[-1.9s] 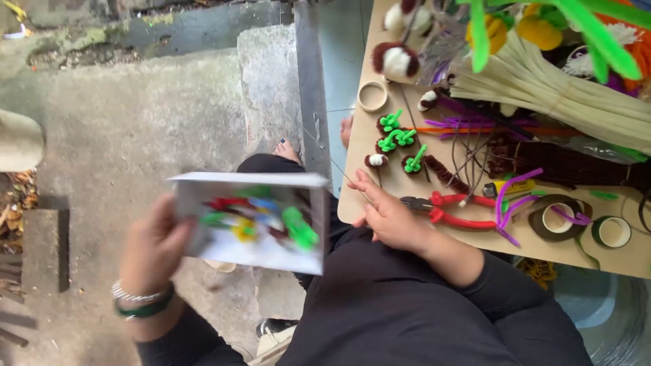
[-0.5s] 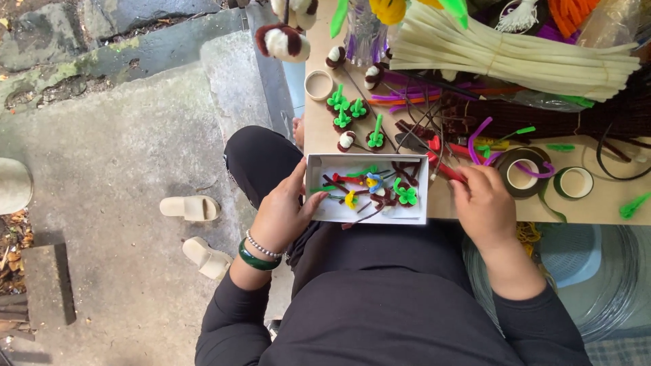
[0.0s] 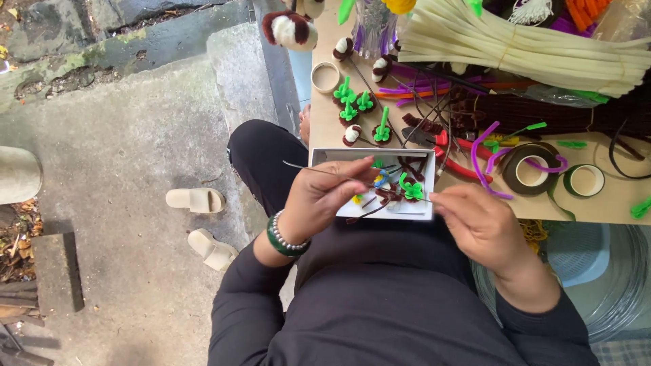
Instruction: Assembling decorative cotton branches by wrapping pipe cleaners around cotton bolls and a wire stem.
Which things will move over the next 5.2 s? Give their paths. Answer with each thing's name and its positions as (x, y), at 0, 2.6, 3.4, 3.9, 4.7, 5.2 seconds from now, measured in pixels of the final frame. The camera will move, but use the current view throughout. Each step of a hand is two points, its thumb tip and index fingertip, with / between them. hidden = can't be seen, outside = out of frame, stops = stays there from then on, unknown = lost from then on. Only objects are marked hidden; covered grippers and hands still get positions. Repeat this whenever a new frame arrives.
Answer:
white cardboard box of craft pieces: (372, 184) (373, 181) (375, 185) (343, 203) (345, 203) (399, 188)
long thin silver wire stem: (356, 181) hidden hidden (596, 185) (509, 138) (465, 114)
left hand: (365, 188)/(372, 162) (329, 200)/(352, 199) (324, 192)/(314, 155) (283, 201)/(287, 165) (283, 198)/(285, 164) (336, 172)/(329, 149)
right hand: (440, 208)/(431, 195) outside (518, 187)/(506, 173) (594, 190)/(573, 182) (532, 164)/(530, 151) (478, 120)/(487, 114)

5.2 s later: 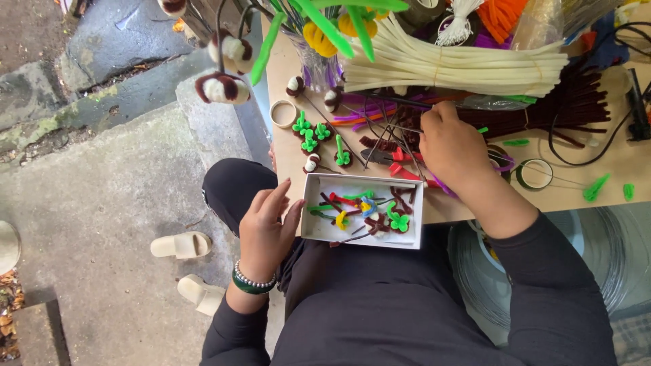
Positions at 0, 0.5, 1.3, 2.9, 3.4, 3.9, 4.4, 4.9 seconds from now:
long thin silver wire stem: (412, 130) (402, 170) (393, 171) hidden (347, 208) (379, 209) (410, 193) (443, 187)
brown pipe cleaner loop leaf: hidden hidden (355, 124) hidden (391, 195) (438, 199) (478, 183) (525, 175)
strip of brown floral tape: hidden hidden hidden hidden hidden (488, 148) (547, 151) (541, 182)
left hand: (299, 201)/(289, 181) (383, 168)/(396, 160) (373, 151)/(375, 145) (240, 213)/(248, 198) (357, 208)/(364, 200) (396, 208)/(403, 200) (436, 197)/(432, 194) (478, 188)/(471, 187)
right hand: (424, 134)/(431, 128) (415, 161)/(422, 159) (421, 178)/(408, 190) (497, 165)/(487, 159) (455, 180)/(451, 157) (474, 143)/(476, 138) (597, 125)/(611, 137) (563, 181)/(575, 187)

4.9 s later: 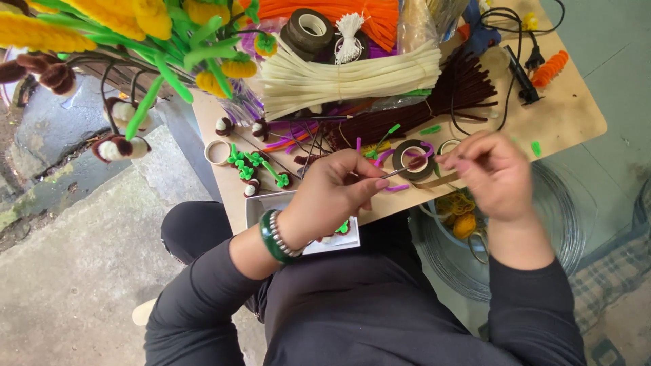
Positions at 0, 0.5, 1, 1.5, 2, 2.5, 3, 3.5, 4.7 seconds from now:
long thin silver wire stem: (356, 188) (316, 239) (312, 246) (316, 241) (329, 212) (331, 210) (332, 216) (333, 217) (341, 207)
brown pipe cleaner loop leaf: (417, 162) (385, 157) (394, 146) (397, 149) (411, 167) (412, 167) (406, 153) (409, 158) (421, 175)
strip of brown floral tape: (444, 163) (406, 181) (392, 177) (392, 178) (395, 183) (396, 179) (388, 179) (390, 177) (399, 181)
left hand: (383, 182)/(379, 182) (377, 173)/(377, 170) (376, 173)/(374, 172) (373, 174)/(373, 168) (379, 180)/(378, 172) (382, 178)/(381, 172) (378, 176)/(377, 172) (379, 185)/(380, 178) (386, 187)/(389, 180)
right hand: (461, 157)/(469, 160) (402, 178)/(413, 177) (392, 171)/(397, 155) (391, 174)/(403, 156) (396, 167)/(396, 159) (398, 164)/(407, 152) (388, 175)/(396, 170) (389, 173)/(406, 161) (388, 187)/(398, 168)

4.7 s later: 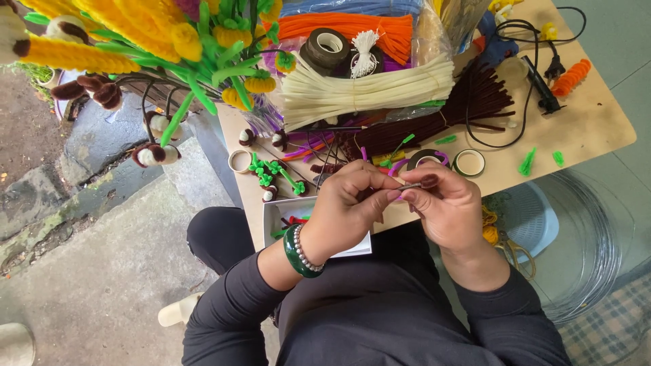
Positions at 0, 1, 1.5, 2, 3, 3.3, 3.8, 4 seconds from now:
long thin silver wire stem: (351, 211) (354, 230) (362, 233) (364, 213) (338, 260) (343, 235) (350, 262) (354, 250)
brown pipe cleaner loop leaf: (429, 181) (442, 177) (452, 189) (449, 158) (433, 179) (430, 165) (440, 174) (437, 164)
strip of brown floral tape: (408, 187) (416, 193) (417, 200) (420, 179) (404, 194) (404, 185) (413, 196) (404, 194)
left hand: (394, 192)/(398, 186) (408, 201)/(411, 192) (412, 209)/(415, 205) (414, 187)/(415, 181) (402, 204)/(404, 211) (401, 196)/(399, 191) (407, 199)/(408, 208) (412, 208)/(409, 198)
right hand: (398, 193)/(408, 174) (414, 189)/(413, 187) (421, 201)/(417, 195) (419, 180)/(420, 168) (410, 194)/(408, 186) (406, 184)/(407, 177) (414, 196)/(409, 187) (411, 186)/(413, 183)

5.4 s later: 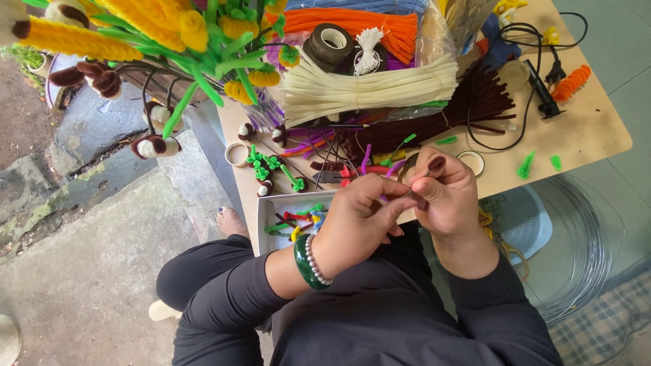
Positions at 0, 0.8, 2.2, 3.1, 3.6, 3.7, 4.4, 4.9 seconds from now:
long thin silver wire stem: (356, 244) (351, 245) (353, 243) (360, 258) (366, 266) (366, 269) (366, 249) (352, 244)
brown pipe cleaner loop leaf: (436, 164) (432, 182) (431, 173) (440, 185) (445, 196) (448, 200) (454, 183) (426, 156)
strip of brown floral tape: (412, 197) (405, 204) (409, 200) (416, 211) (422, 222) (424, 225) (420, 197) (407, 190)
left hand: (413, 203)/(409, 189) (396, 210)/(397, 210) (404, 211)/(407, 195) (404, 214)/(410, 212) (408, 227)/(416, 225) (411, 227)/(418, 226) (419, 215)/(420, 194) (400, 195)/(404, 184)
right hand: (416, 180)/(413, 178) (412, 204)/(402, 182) (416, 185)/(405, 184) (423, 208)/(410, 185) (444, 232)/(422, 200) (441, 242)/(417, 196) (424, 202)/(427, 192) (402, 195)/(404, 179)

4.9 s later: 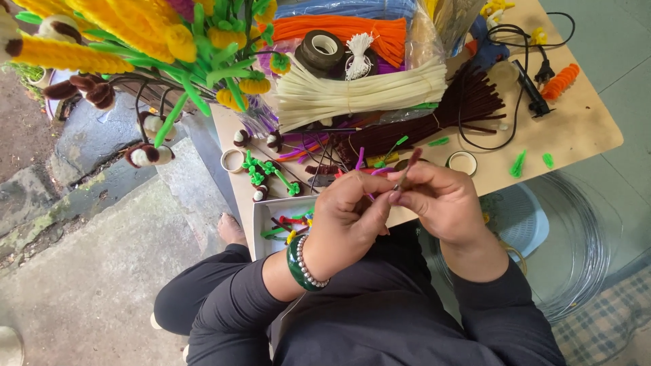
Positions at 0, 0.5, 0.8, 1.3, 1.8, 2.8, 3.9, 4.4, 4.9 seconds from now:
long thin silver wire stem: (346, 244) (318, 212) (302, 211) (275, 218) (279, 229) (371, 286) (310, 255) (302, 257) (293, 257)
brown pipe cleaner loop leaf: (415, 156) (415, 155) (412, 155) (357, 146) (362, 165) (466, 253) (368, 176) (351, 190) (344, 199)
strip of brown floral tape: (397, 189) (388, 170) (385, 172) (360, 173) (355, 187) (343, 224) (343, 224) hidden hidden
small brown pipe cleaner leaf: hidden hidden hidden hidden hidden hidden (336, 197) (329, 196) (315, 201)
left hand: (390, 194)/(394, 184) (371, 181)/(377, 174) (363, 179)/(367, 172) (323, 181)/(322, 166) (322, 195)/(326, 184) (301, 224)/(304, 215) (338, 200)/(337, 174) (332, 207)/(328, 182) (318, 210)/(318, 203)
right hand: (394, 195)/(396, 179) (391, 173)/(380, 163) (377, 192)/(376, 183) (386, 185)/(375, 165) (342, 186)/(335, 173) (431, 265)/(429, 257) (355, 192)/(352, 192) (339, 207)/(341, 202) (333, 220)/(330, 212)

